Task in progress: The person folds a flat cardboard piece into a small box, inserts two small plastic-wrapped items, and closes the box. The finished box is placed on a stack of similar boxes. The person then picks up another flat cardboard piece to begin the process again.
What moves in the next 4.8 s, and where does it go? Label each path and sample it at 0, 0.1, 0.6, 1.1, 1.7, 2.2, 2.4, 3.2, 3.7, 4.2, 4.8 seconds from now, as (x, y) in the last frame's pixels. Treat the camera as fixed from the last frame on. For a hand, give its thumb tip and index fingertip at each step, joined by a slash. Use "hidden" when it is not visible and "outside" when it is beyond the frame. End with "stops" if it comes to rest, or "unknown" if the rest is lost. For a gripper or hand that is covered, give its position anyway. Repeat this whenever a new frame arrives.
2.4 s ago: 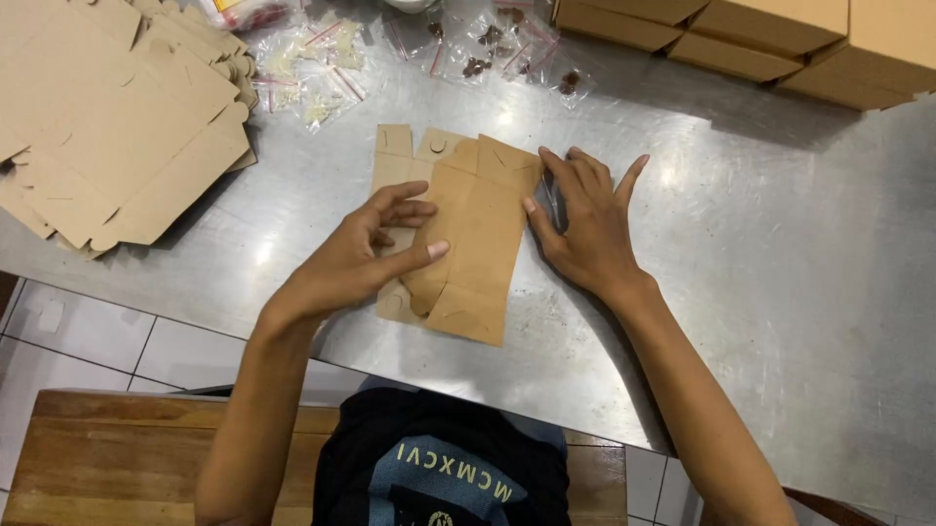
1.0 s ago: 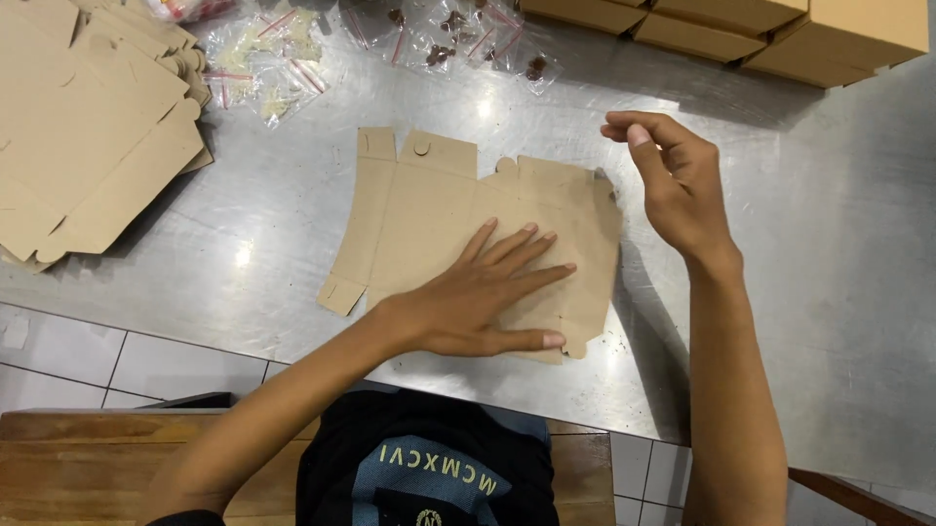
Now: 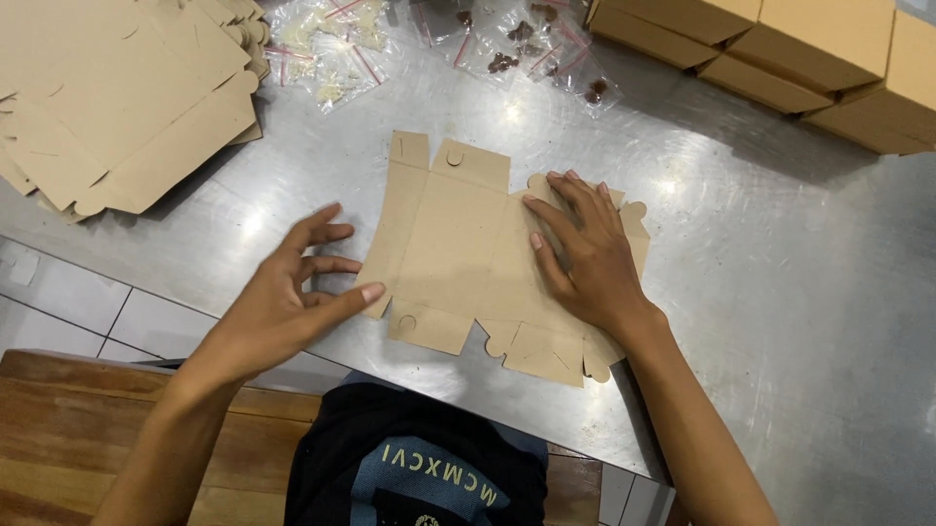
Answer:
brown cardboard box blank: (500, 259) (501, 260) (503, 261) (558, 273) (562, 276) (560, 268) stops
left hand: (375, 291)/(342, 206) (375, 281)/(349, 203) (407, 243)/(408, 201) (537, 276)/(537, 215) (506, 236)/(539, 196) (518, 193)/(528, 122) (516, 223)/(531, 128) (497, 300)/(545, 157) (511, 290)/(553, 149) (523, 207)/(522, 109) (501, 301)/(549, 156)
right hand: (537, 237)/(527, 202) (538, 237)/(528, 202) (540, 236)/(521, 206) (578, 208)/(557, 188) (562, 225)/(553, 186) (546, 227)/(550, 175) stops

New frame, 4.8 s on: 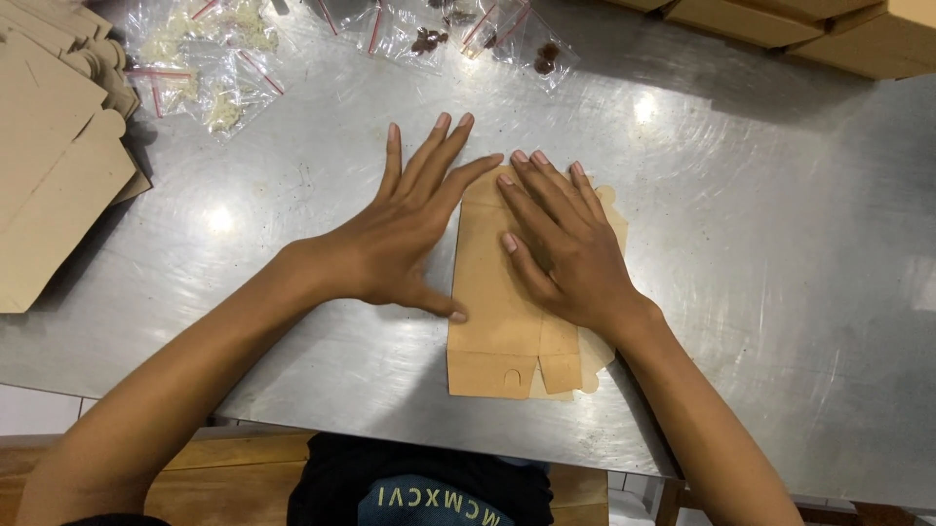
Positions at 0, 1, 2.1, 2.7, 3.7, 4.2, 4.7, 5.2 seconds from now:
left hand: (471, 327)/(499, 156) (472, 208)/(472, 113) (477, 316)/(512, 170) (476, 212)/(471, 118) (470, 359)/(513, 187) (473, 354)/(517, 190) (474, 265)/(479, 118) (474, 207)/(469, 107)
right hand: (507, 236)/(501, 179) (508, 235)/(500, 180) (506, 237)/(499, 180) (507, 238)/(500, 181) (506, 236)/(502, 181) (504, 236)/(499, 179) (506, 238)/(501, 181) (658, 216)/(638, 254)

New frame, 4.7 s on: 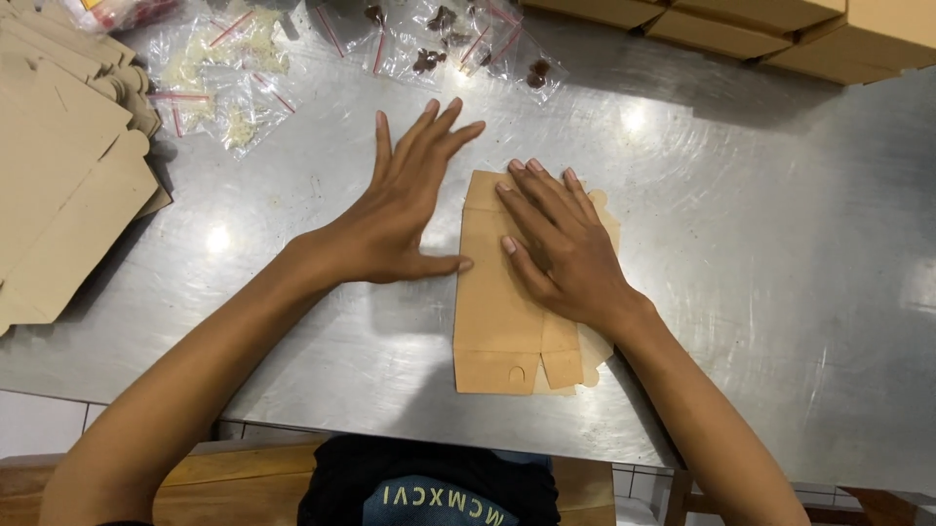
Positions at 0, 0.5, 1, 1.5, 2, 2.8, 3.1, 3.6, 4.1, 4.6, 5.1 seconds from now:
brown cardboard box blank: (529, 282) (539, 288) (541, 299) (537, 315) (472, 299) (467, 283) (461, 278) (448, 228) (437, 225) stops
left hand: (477, 266)/(478, 129) (476, 211)/(469, 118) (502, 231)/(497, 150) (469, 346)/(427, 220) (328, 316)/(310, 236) (549, 404)/(568, 349) (542, 363)/(547, 347) (507, 197)/(518, 204) (523, 229)/(530, 220) (526, 233)/(532, 233) (528, 234)/(531, 232)
right hand: (506, 240)/(500, 186) (647, 214)/(631, 251) (605, 237)/(587, 266) (554, 279)/(488, 250) (551, 253)/(497, 238) (627, 214)/(620, 215) (630, 189)/(614, 203) (638, 211)/(625, 181) (584, 247)/(570, 223) (566, 239)/(565, 236) (570, 232)/(591, 207)

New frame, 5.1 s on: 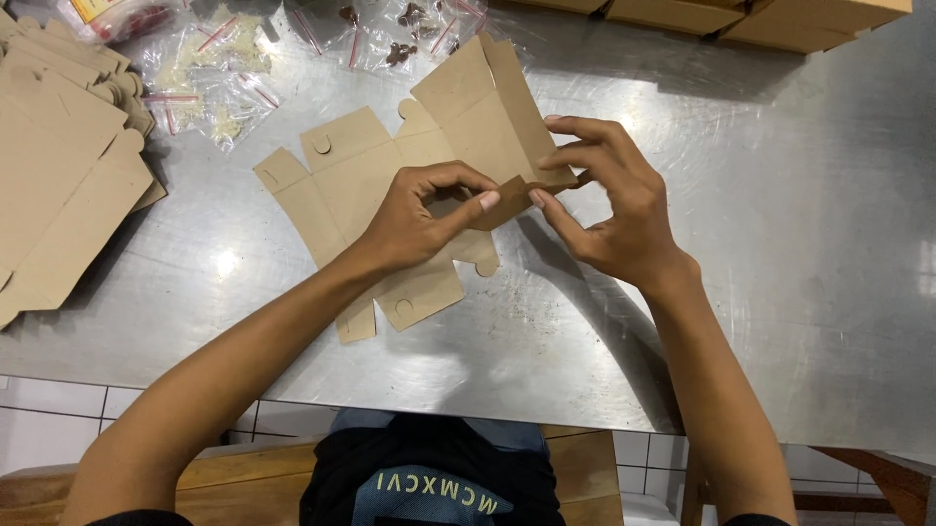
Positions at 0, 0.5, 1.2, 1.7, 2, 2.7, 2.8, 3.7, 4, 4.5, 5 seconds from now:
brown cardboard box blank: (407, 190) (402, 190) (404, 191) (404, 190) (402, 191) (402, 187) (402, 188) (429, 190) (444, 171) (456, 203) (464, 188)
left hand: (494, 196)/(499, 197) (495, 197)/(502, 196) (496, 200)/(504, 196) (496, 197)/(503, 194) (498, 201)/(504, 195) (502, 210)/(501, 205) (503, 215)/(500, 205) (453, 183)/(455, 176) (477, 209)/(483, 169) (475, 200)/(477, 181) (494, 235)/(499, 196)
right hand: (531, 189)/(546, 162) (525, 197)/(521, 193) (529, 188)/(545, 130) (516, 196)/(541, 131) (516, 196)/(539, 132) (521, 203)/(524, 153) (524, 203)/(518, 157) (500, 250)/(502, 227) (536, 214)/(535, 201) (550, 215)/(555, 204) (550, 231)/(563, 223)

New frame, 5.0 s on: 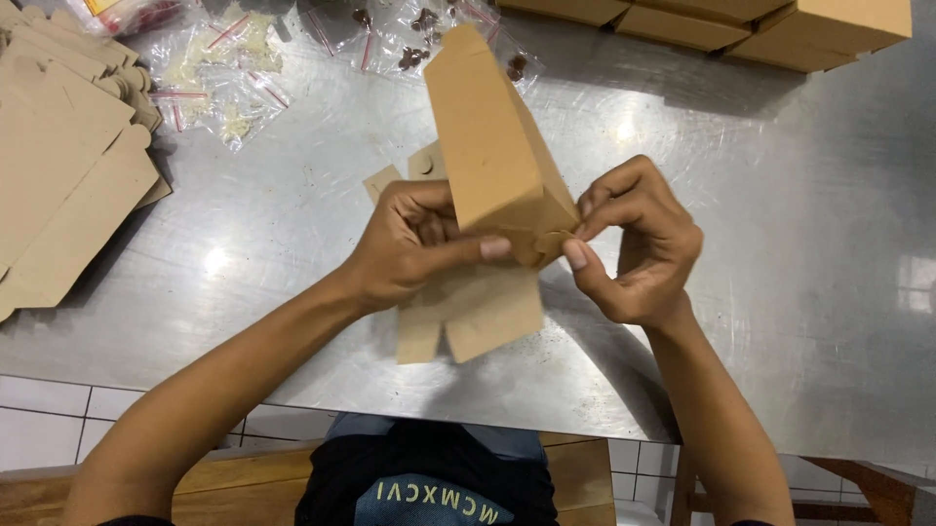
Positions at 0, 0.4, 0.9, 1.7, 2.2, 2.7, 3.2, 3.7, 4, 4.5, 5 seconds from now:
brown cardboard box blank: (480, 197) (500, 205) (497, 202) (491, 178) (548, 133) (551, 167) (551, 173) (532, 144) (507, 130) (519, 160) (518, 158)
left hand: (509, 245)/(515, 206) (516, 250)/(527, 205) (509, 247)/(518, 190) (517, 251)/(527, 217) (491, 233)/(497, 234) outside (601, 493)/(658, 489) (609, 205)/(611, 116) (566, 203)/(583, 163) (551, 302)/(599, 289) (590, 253)/(589, 242)
right hand: (565, 242)/(577, 235) (580, 237)/(605, 240) (563, 232)/(584, 231) (595, 173)/(573, 131) (574, 234)/(595, 165) (548, 233)/(564, 195) (543, 227)/(557, 194) (568, 180)/(617, 111) (588, 202)/(625, 111) (608, 176)/(616, 118) (587, 182)/(621, 146)

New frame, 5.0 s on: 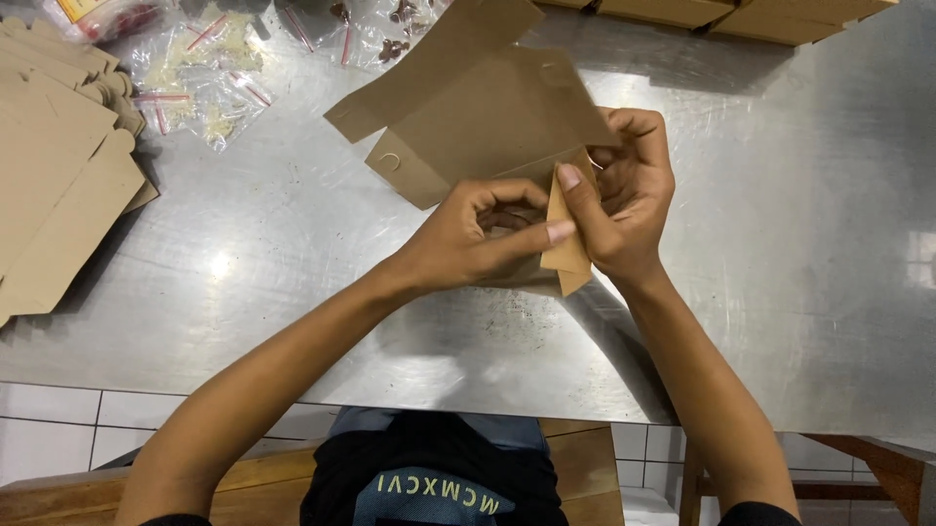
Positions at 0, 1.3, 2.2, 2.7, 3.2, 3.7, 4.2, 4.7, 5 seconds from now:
brown cardboard box blank: (497, 146) (455, 139) (465, 144) (453, 137) (454, 130) (454, 113) (456, 87) (443, 125) (463, 115)
left hand: (571, 237)/(571, 227) (513, 138)/(517, 124) (547, 169)/(535, 137) (536, 174)/(518, 141) (549, 178)/(532, 142) (529, 142)/(509, 101) (489, 136)/(485, 107) (515, 163)/(507, 126) (503, 170)/(495, 133)
right hand: (569, 167)/(602, 130) (561, 190)/(560, 124) (567, 169)/(591, 174) (562, 170)/(581, 151) (548, 173)/(567, 165) (543, 171)/(558, 177) (526, 178)/(542, 185) (532, 182)/(550, 167) (555, 168)/(553, 157)

